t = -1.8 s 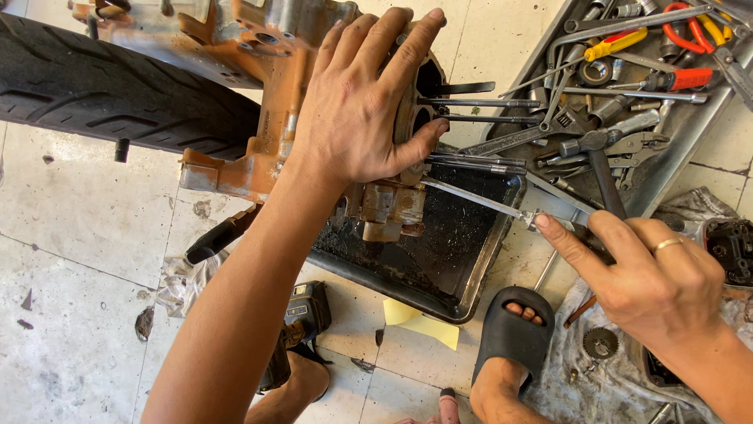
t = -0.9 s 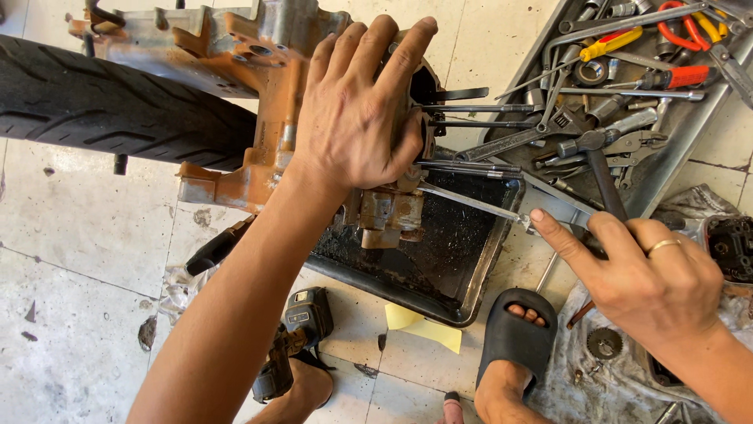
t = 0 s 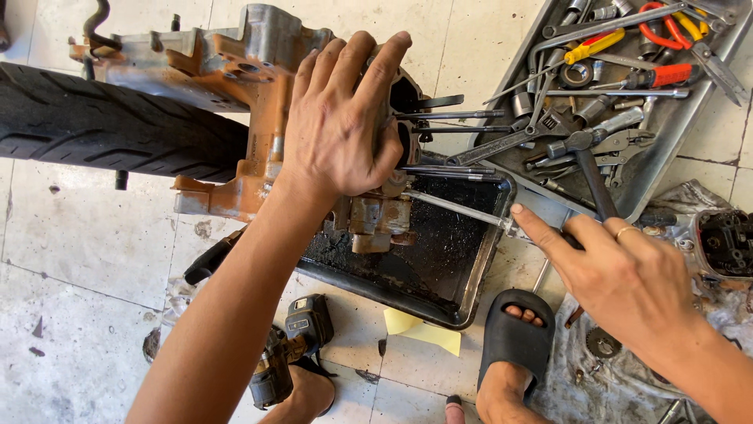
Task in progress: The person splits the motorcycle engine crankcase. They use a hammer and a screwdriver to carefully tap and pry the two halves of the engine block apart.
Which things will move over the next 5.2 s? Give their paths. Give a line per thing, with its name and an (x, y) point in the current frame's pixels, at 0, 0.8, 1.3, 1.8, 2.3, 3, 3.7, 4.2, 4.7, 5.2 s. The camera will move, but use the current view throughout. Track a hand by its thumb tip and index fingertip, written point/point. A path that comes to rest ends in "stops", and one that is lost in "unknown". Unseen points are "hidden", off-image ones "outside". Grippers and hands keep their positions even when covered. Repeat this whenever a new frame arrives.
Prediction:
long flat screwdriver with black handle: (508, 225) (516, 218) (522, 215) (527, 211) (524, 200) (516, 211) (509, 226) (511, 222) stops
rusty finned cylinder block: (394, 132) (396, 131) (397, 129) (395, 131) (399, 131) (402, 132) (410, 129) (402, 134) stops
engine crankcase with rear wheel: (271, 124) (273, 128) (269, 116) (264, 120) (267, 113) (277, 106) (286, 99) (277, 106) (280, 106) (274, 109)
right hand: (577, 246)/(519, 214) (560, 245)/(528, 203) (529, 252)/(574, 220) (572, 232)/(577, 222) (578, 219)/(582, 216) (552, 231)/(565, 227) (588, 236)/(529, 212) (577, 238)/(555, 221) (531, 258)/(546, 223) (541, 242)/(536, 213)

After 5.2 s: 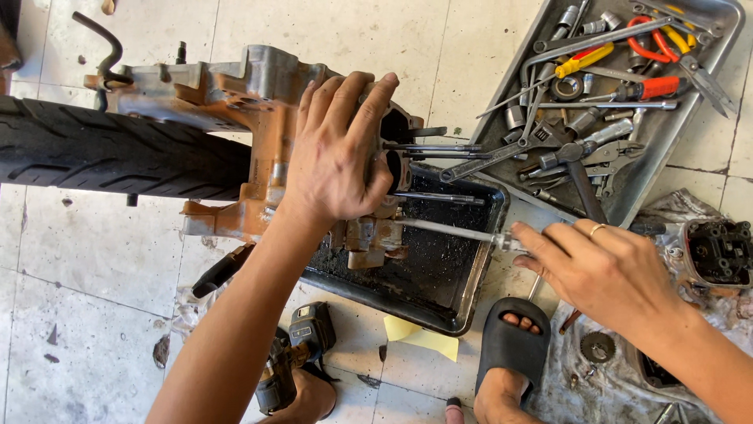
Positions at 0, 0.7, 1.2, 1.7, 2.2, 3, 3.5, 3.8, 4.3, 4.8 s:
long flat screwdriver with black handle: (499, 240) (495, 230) (493, 229) (487, 233) (509, 241) (545, 274) (539, 289) stops
rusty finned cylinder block: (388, 165) (384, 162) (381, 160) (384, 164) (388, 162) (376, 166) (368, 163) (361, 165) (369, 165) (388, 165)
engine crankcase with rear wheel: (271, 147) (261, 152) (260, 146) (263, 146) (263, 142) (265, 138) (258, 143) (248, 147) (255, 145) (241, 152)
left hand: (385, 169)/(389, 82) (386, 168)/(387, 80) (385, 170)/(387, 81) (388, 169)/(390, 78) (386, 169)/(386, 78) (370, 244)/(395, 115) (379, 233)/(345, 96) (362, 233)/(337, 103) (372, 234)/(350, 104) (377, 204)/(335, 98)
right hand: (524, 260)/(519, 232) (519, 270)/(504, 215) (512, 262)/(511, 216) (511, 262)/(524, 223) (531, 275)/(531, 227) (540, 298)/(558, 272) (402, 242)/(412, 102) (375, 250)/(347, 99) (379, 241)/(352, 101) (416, 250)/(387, 101)

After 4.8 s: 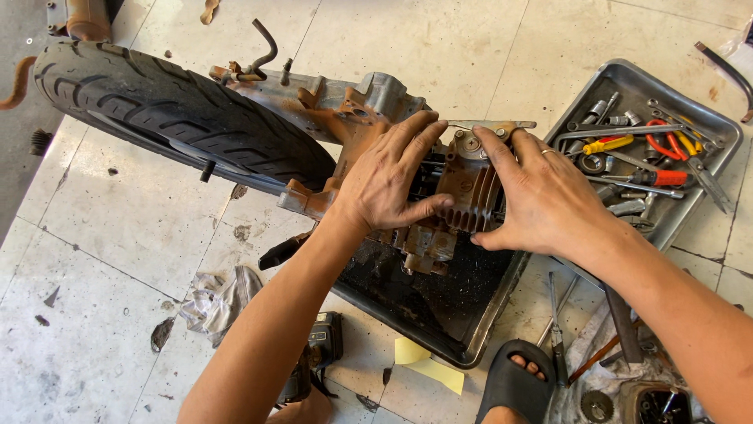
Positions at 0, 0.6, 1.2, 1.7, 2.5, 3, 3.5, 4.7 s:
rusty finned cylinder block: (473, 183) (469, 185) (488, 192) (489, 188) (498, 192) (498, 197) (498, 198) outside
left hand: (457, 212)/(446, 122) (438, 235)/(455, 143) (455, 236)/(465, 127) (453, 237)/(454, 124) (453, 244)/(456, 132) (451, 253)/(476, 140) (465, 255)/(505, 142) unknown
right hand: (482, 257)/(485, 133) (467, 267)/(479, 130) (483, 263)/(498, 134) (488, 263)/(502, 139) (499, 272)/(511, 149) (502, 280)/(536, 147) (492, 268)/(533, 166) outside

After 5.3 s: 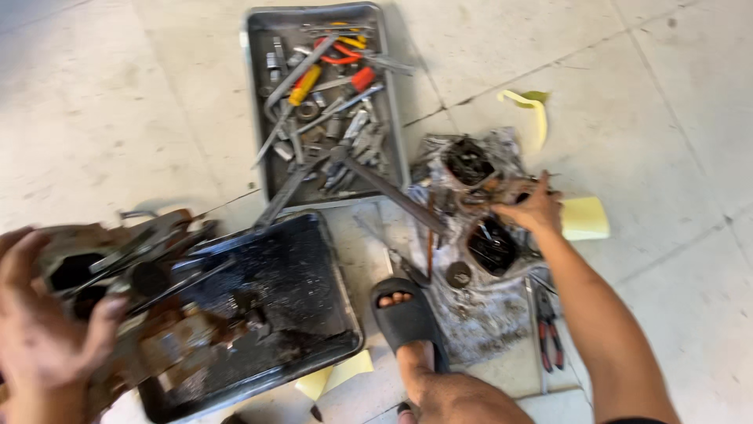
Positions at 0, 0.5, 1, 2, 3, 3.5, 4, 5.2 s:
long flat screwdriver with black handle: (394, 256) (394, 256) (394, 256) (394, 256) (391, 249) (409, 247) (373, 147) (339, 168)
rusty finned cylinder block: (521, 203) (512, 212) (498, 224) stops
engine crankcase with rear wheel: (71, 294) outside outside outside outside outside outside outside
T-handle socket wrench: (378, 244) (378, 244) (378, 244) (378, 244) (380, 226) (397, 232) (357, 141) (370, 146)
left hand: (114, 306)/(42, 245) outside (8, 362)/(3, 339) (44, 342)/outside (44, 328)/outside (41, 331)/outside (35, 341)/outside (25, 344)/outside
right hand: (490, 211)/(546, 171) (407, 224)/(406, 178) (291, 258)/(281, 224) (368, 228)/(363, 201) (385, 257)/(402, 253) (410, 263)/(424, 264) (364, 154)/(384, 154) (293, 280)/(291, 273)

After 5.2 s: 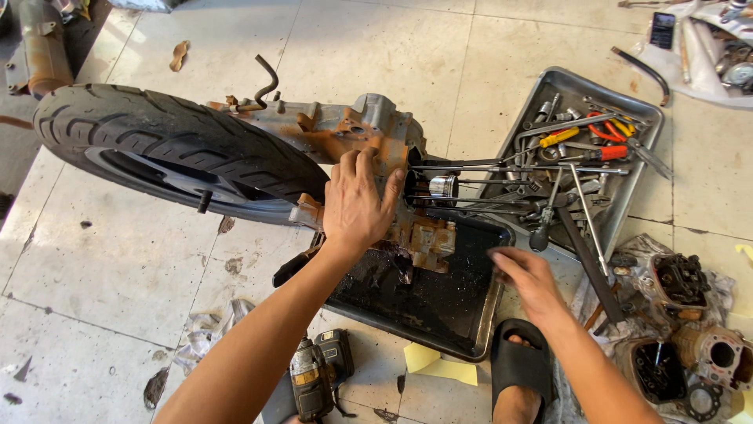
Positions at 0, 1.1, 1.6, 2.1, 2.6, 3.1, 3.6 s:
engine crankcase with rear wheel: (359, 159) (358, 157) (341, 168) (389, 188) (367, 143) (375, 156) (383, 164)
left hand: (399, 174)/(374, 156) (403, 172)/(375, 155) (403, 180)/(374, 142) (385, 181)/(362, 161) (380, 148)/(378, 137) (387, 162)/(382, 143) (396, 173)/(383, 151)
right hand: (497, 260)/(492, 255) (456, 224)/(454, 228) (328, 103)/(361, 86) (577, 402)/(568, 338) (469, 279)/(476, 252) (461, 260)/(466, 249) (462, 257)/(469, 249)

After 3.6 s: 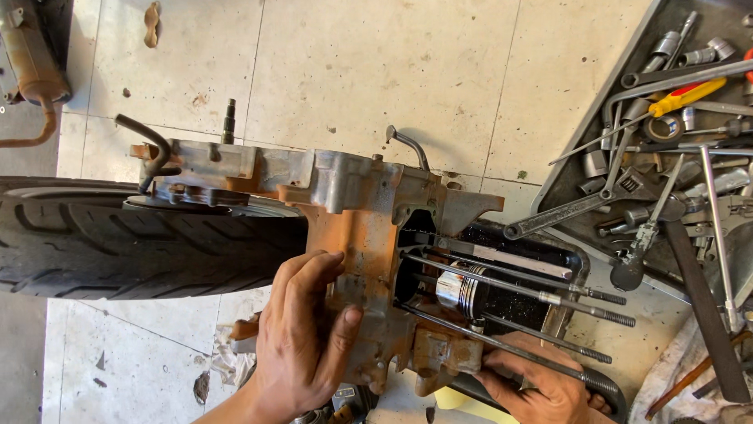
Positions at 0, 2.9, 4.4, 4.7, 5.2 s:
engine crankcase with rear wheel: (351, 253) hidden (356, 294) (330, 274) (313, 262)
ball-peen hammer: (697, 289) (697, 289) (711, 305) outside (535, 399)
right hand: (476, 377)/(489, 365) outside (629, 347)/(656, 352) outside outside/(575, 404)

